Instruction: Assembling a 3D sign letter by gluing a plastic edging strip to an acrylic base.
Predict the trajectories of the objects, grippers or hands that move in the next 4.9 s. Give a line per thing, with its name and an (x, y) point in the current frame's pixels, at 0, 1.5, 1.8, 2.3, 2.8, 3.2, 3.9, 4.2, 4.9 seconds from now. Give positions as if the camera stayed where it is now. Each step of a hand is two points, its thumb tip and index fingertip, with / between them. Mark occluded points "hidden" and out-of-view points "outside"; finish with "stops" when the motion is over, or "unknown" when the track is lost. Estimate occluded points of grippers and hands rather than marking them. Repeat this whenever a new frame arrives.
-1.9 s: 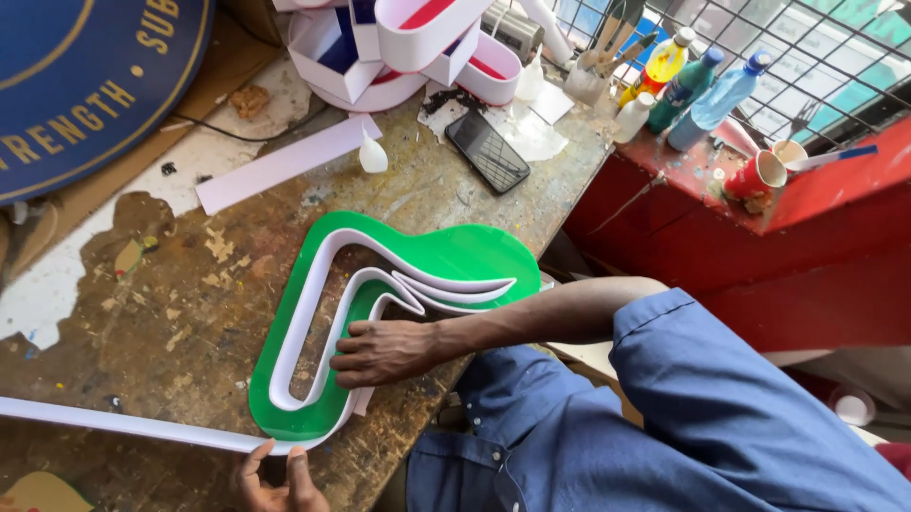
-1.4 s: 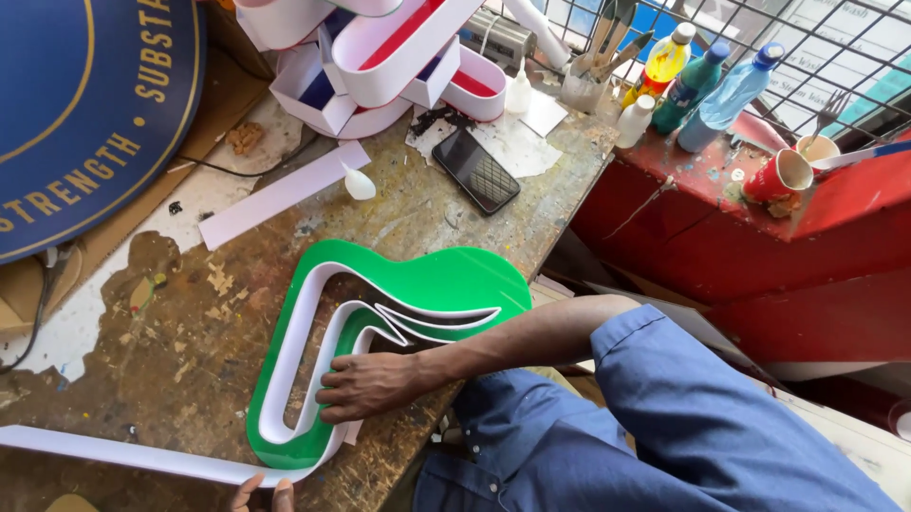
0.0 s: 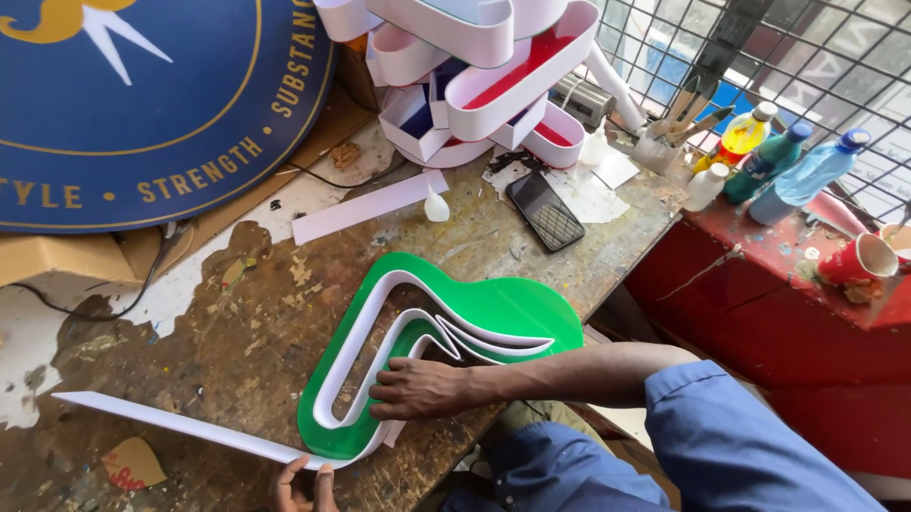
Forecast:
long white plastic edging strip: (339, 464) (343, 462) (339, 464) (346, 458) (346, 450) (348, 451) (353, 448) (354, 444) (360, 439)
small white plastic offcut: (393, 432) (393, 432) (393, 432) (393, 432) (393, 432) (393, 432) (385, 430) (381, 430) (368, 453)
left hand: (326, 464)/(307, 459) (317, 465)/(302, 462) (316, 470)/(298, 462) (322, 463)/(301, 454) (327, 455)/(309, 448) (328, 456)/(311, 448) (329, 451)/(308, 446) (331, 451)/(317, 435) (335, 451)/(324, 439)
right hand: (387, 407)/(378, 407) (388, 412)/(373, 412) (380, 407)/(362, 409) (392, 402)/(376, 404) (378, 417)/(377, 402) (377, 407)/(368, 399) (409, 436)/(396, 429) (409, 438)/(391, 432) (423, 415)/(403, 408)

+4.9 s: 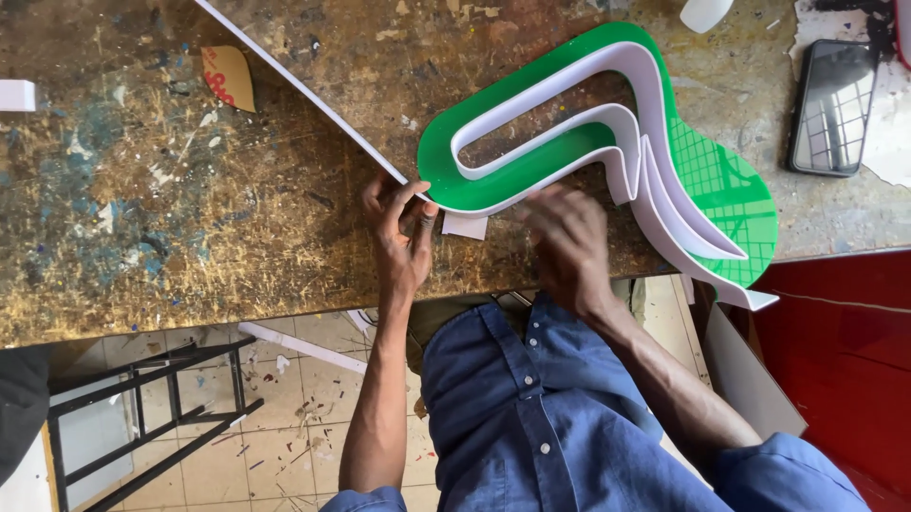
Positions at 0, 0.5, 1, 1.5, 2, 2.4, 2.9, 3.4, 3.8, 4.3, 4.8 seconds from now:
small white glue bottle: (705, 13) (705, 13) (705, 13) (705, 13) (705, 13) (705, 13) (705, 13) (705, 13) (705, 13) (705, 13) (609, 32)
left hand: (433, 206)/(427, 187) (452, 215)/(443, 197) (436, 207)/(443, 191) (440, 212)/(447, 202) (438, 212)/(446, 199) (439, 212)/(444, 197) (441, 213)/(444, 196) (441, 213)/(446, 202) (439, 210)/(446, 196) (432, 216)/(442, 199) (438, 208)/(444, 189)
right hand: (537, 236)/(525, 214) (546, 188)/(539, 169) (546, 187)/(538, 167) (545, 184)/(536, 164) (522, 204)/(509, 210) (531, 205)/(508, 212) (531, 206)/(510, 213) (530, 206)/(511, 212) (533, 201)/(504, 190) (707, 24)/(747, 6) (624, 15)/(621, 11)

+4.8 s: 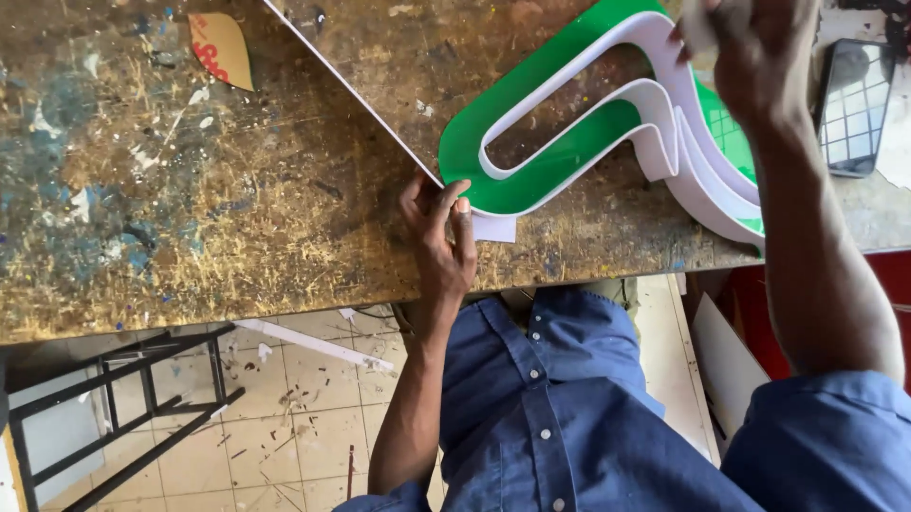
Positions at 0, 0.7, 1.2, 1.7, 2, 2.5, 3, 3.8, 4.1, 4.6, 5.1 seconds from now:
small white glue bottle: (696, 28) (535, 212) (532, 212) (539, 225) (546, 217) (556, 217) (577, 207) hidden hidden hidden hidden
right hand: (681, 7)/(676, 1) (553, 173)/(521, 172) (544, 165)/(520, 173) (552, 172)/(524, 179) (546, 179)/(526, 176) (555, 184)/(535, 176) (574, 174)/(548, 159) unknown

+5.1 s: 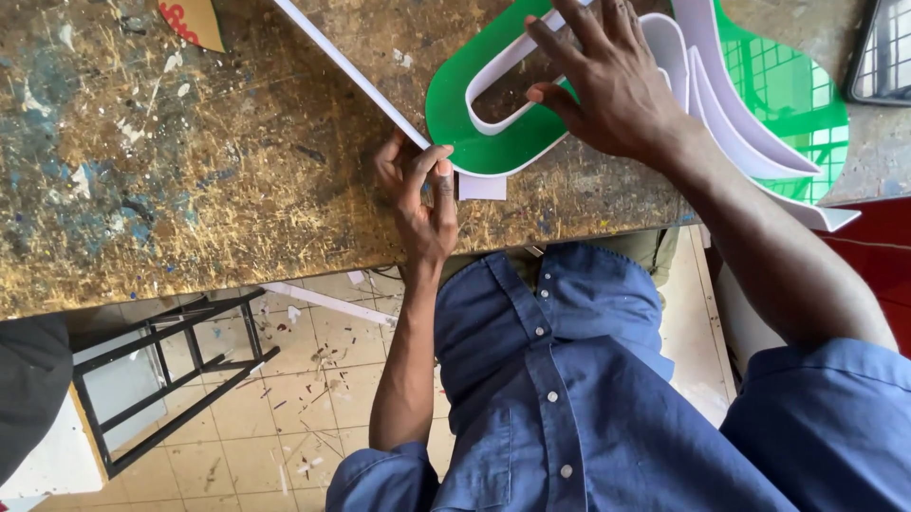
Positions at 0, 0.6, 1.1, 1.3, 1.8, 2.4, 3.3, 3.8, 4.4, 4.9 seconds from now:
long white plastic edging strip: (477, 174) (490, 186) (487, 183) (488, 179) (499, 181) (492, 192) (478, 193) stops
green acrylic letter base: (626, 64) (626, 64) (626, 64) (626, 64) (626, 64) (636, 69) (629, 73) (630, 76) (629, 88) (591, 127)
small white plastic offcut: (483, 188) (483, 188) (483, 188) (483, 188) (479, 194) (471, 203) stops
left hand: (443, 166)/(453, 153) (459, 182)/(467, 166) (458, 180)/(468, 167) (462, 177)/(467, 165) (466, 177)/(466, 166) (470, 184)/(472, 172) (442, 165)/(399, 127) (438, 161)/(394, 127) (443, 159)/(393, 133) (444, 164)/(399, 137)
right hand: (525, 92)/(529, 22) (525, 113)/(525, 40) (486, 177)/(469, 146) (506, 197)/(504, 189) (498, 240)/(488, 226) (502, 190)/(515, 194) (501, 195)/(503, 198) (513, 194)/(502, 192) (500, 198)/(501, 181) (516, 196)/(506, 193)

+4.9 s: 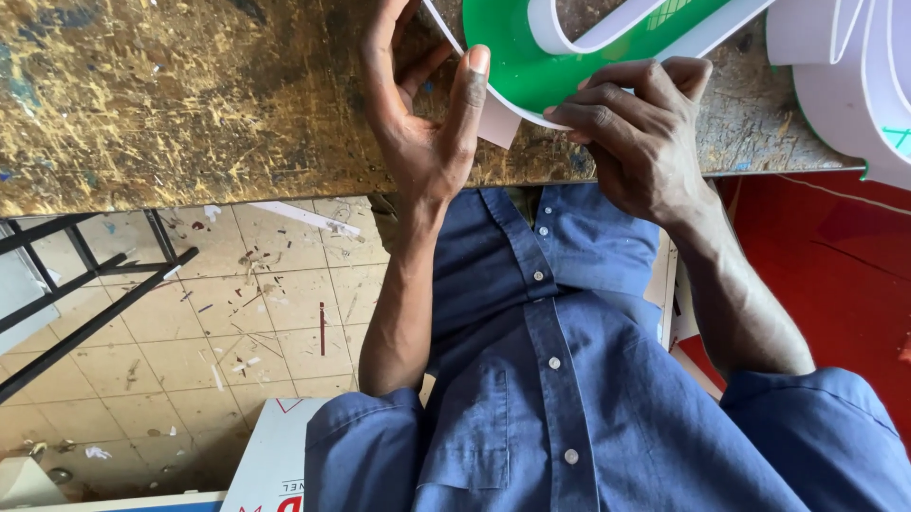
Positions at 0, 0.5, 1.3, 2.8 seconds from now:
green acrylic letter base: (669, 23) (655, 31) (631, 47) (665, 11)
right hand: (576, 124)/(553, 115) (576, 125)/(552, 116) (576, 126)/(550, 119) (541, 118)/(545, 72)

